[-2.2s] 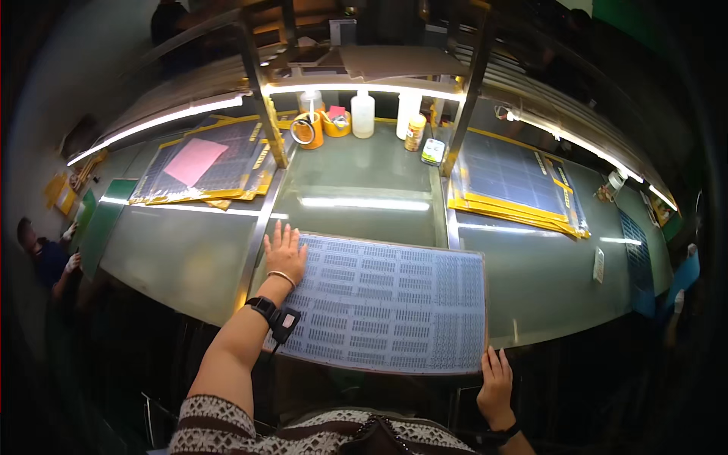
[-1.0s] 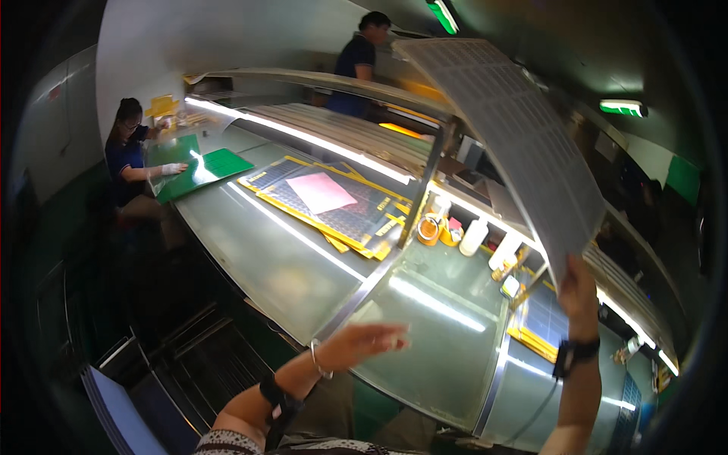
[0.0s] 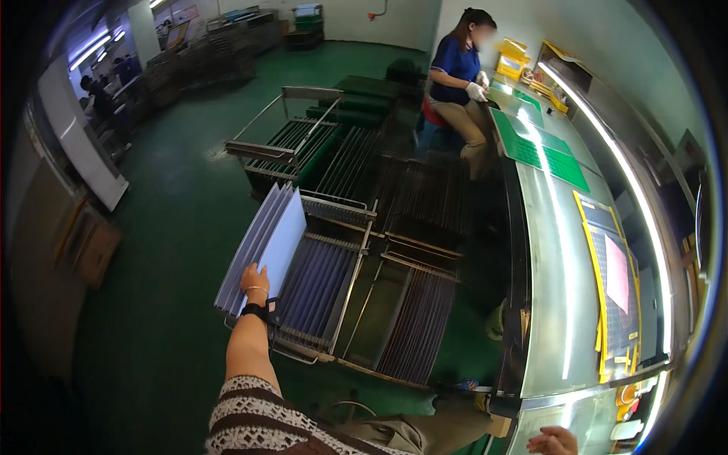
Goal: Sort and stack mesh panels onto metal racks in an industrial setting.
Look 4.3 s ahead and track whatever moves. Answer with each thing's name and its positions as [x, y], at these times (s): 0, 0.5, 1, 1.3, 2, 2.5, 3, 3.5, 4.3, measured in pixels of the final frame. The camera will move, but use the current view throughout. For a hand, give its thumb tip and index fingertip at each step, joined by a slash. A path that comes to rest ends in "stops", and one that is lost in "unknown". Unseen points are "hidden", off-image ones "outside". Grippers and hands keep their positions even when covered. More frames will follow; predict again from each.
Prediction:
blue coated panel: [282, 245] [265, 228] [462, 169] [579, 305] [562, 443] outside outside outside outside
left hand: [264, 267]/[256, 264] [232, 235]/[232, 241] [284, 190]/[282, 199] [504, 267]/[491, 273] outside outside [491, 435]/[479, 441] [496, 437]/[484, 441] [405, 421]/[407, 416]
right hand: [553, 438]/[545, 429] outside [486, 454]/[481, 445] [492, 444]/[516, 418] unknown

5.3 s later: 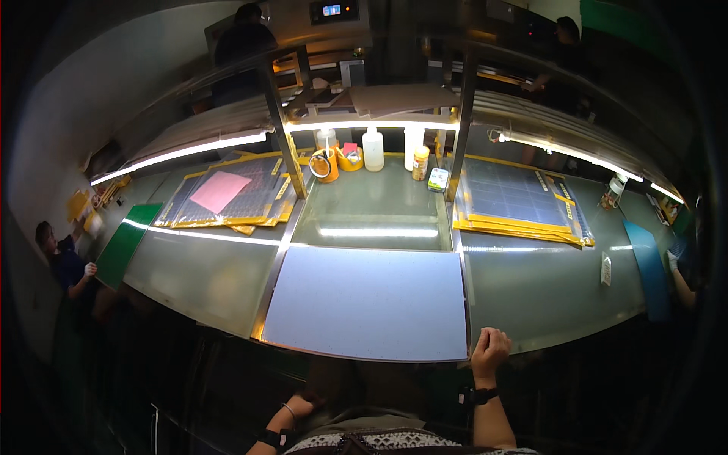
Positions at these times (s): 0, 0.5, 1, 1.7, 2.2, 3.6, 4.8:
left hand: [325, 401]/[323, 400] [333, 399]/[331, 400] [316, 389]/[319, 388] [241, 295]/[224, 290] unknown
right hand: [487, 330]/[485, 334] [487, 332]/[486, 336] [487, 324]/[488, 325] [494, 321]/[495, 324] [499, 316]/[502, 318] stops

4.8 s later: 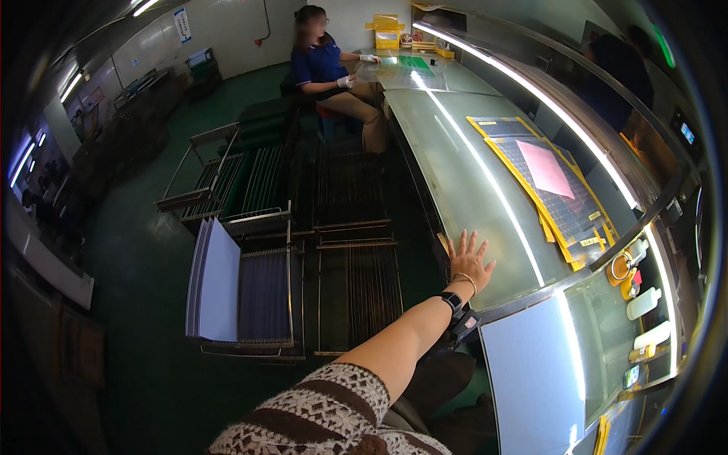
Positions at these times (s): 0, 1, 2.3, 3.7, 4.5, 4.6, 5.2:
clear film with fine grey pattern: hidden hidden hidden [454, 231] [454, 227] [456, 228] [561, 149]

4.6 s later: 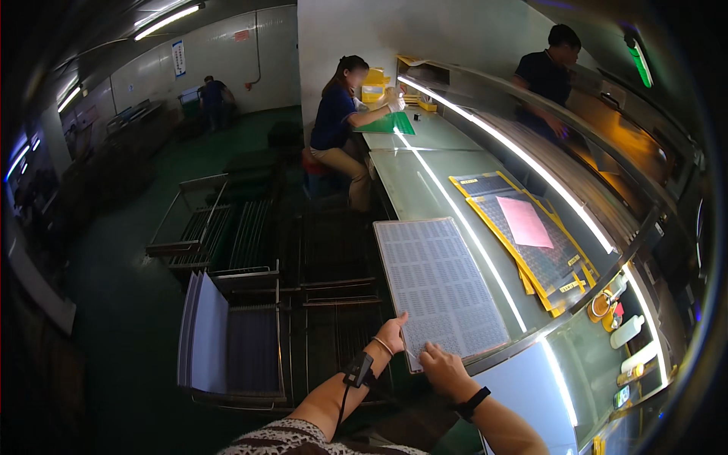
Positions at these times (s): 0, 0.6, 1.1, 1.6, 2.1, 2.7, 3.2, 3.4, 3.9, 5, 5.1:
blue coated panel: [529, 396] [529, 396] [529, 396] [529, 396] [529, 396] [529, 396] [529, 396] [529, 396] [529, 396] [529, 396] [517, 424]
blue coated panel: [440, 290] [439, 285] [471, 298] stops
clear film with fine grey pattern: [440, 290] [528, 226] [501, 416] [521, 429] [520, 436] [512, 426] [514, 427] [511, 427] [512, 429] [516, 426] [514, 423]
left hand: [404, 308]/[417, 310] [396, 296]/[387, 290] [479, 326]/[472, 332] [535, 342]/[533, 343] [531, 341]/[529, 343] [520, 337]/[518, 329] [524, 337]/[535, 332] [519, 337]/[528, 334] [522, 345]/[530, 332] [454, 376]/[449, 360] [448, 372]/[436, 369]
right hand: [421, 366]/[426, 357] [607, 341]/[605, 343] outside outside outside outside outside outside outside outside outside

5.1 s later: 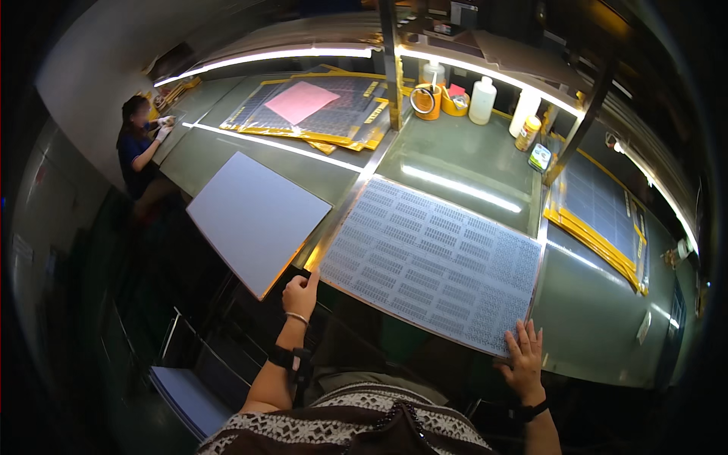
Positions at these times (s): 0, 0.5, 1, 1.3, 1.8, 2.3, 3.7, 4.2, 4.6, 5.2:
blue coated panel: [430, 264] [440, 248] [449, 267] stops
blue coated panel: [258, 220] [258, 220] [273, 211] [264, 213] [226, 150] [251, 228] [210, 327] [251, 335] [255, 331] [258, 328]
clear film with fine grey pattern: [430, 264] [440, 247] hidden hidden hidden hidden hidden hidden hidden hidden
clear film with black grid pattern: hidden hidden hidden hidden hidden [237, 232] [433, 132] [451, 258] [462, 254] [458, 253]
left hand: [317, 273]/[309, 278] [296, 221]/[306, 234] [233, 251]/[242, 254] [243, 260]/[249, 252] [228, 224]/[255, 207] [225, 275]/[243, 250] [222, 343]/[219, 343] [265, 358]/[257, 355] [266, 355]/[260, 353] [266, 351]/[258, 346]
right hand: [500, 366]/[512, 336] [564, 325]/[564, 311] [578, 253]/[573, 259] [507, 270]/[498, 264] [269, 191]/[263, 174] [280, 304]/[271, 288] [573, 280]/[573, 250] [527, 351]/[519, 337] [537, 356]/[525, 336] [526, 350]/[519, 334]

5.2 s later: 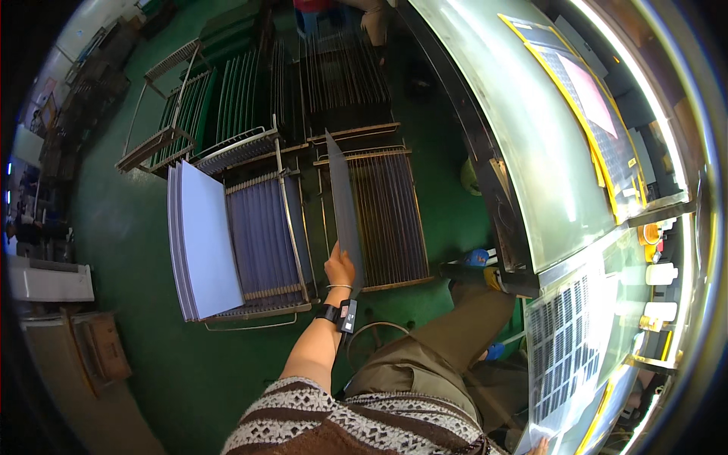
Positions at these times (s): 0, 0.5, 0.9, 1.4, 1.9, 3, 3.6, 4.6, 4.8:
blue coated panel: [566, 347] [566, 347] [566, 347] [566, 347] [566, 347] [559, 367] [560, 364] [539, 357] [539, 362]
clear film with black grid pattern: [568, 345] [567, 349] [563, 349] [547, 344] [576, 370] [568, 372] [568, 367] [553, 367] [553, 371]
left hand: [343, 252]/[339, 239] [347, 250]/[341, 236] [346, 248]/[341, 235] [480, 263]/[471, 264] [556, 273]/[561, 265] [554, 293]/[553, 289] [535, 302]/[547, 299] [587, 294]/[596, 275] [590, 295]/[600, 276]
right hand: [531, 446]/[538, 433] [532, 443]/[539, 431] [533, 446]/[540, 435] [527, 454]/[534, 445] [515, 454]/[516, 454] outside outside [561, 421]/[573, 413] [558, 425]/[573, 417]

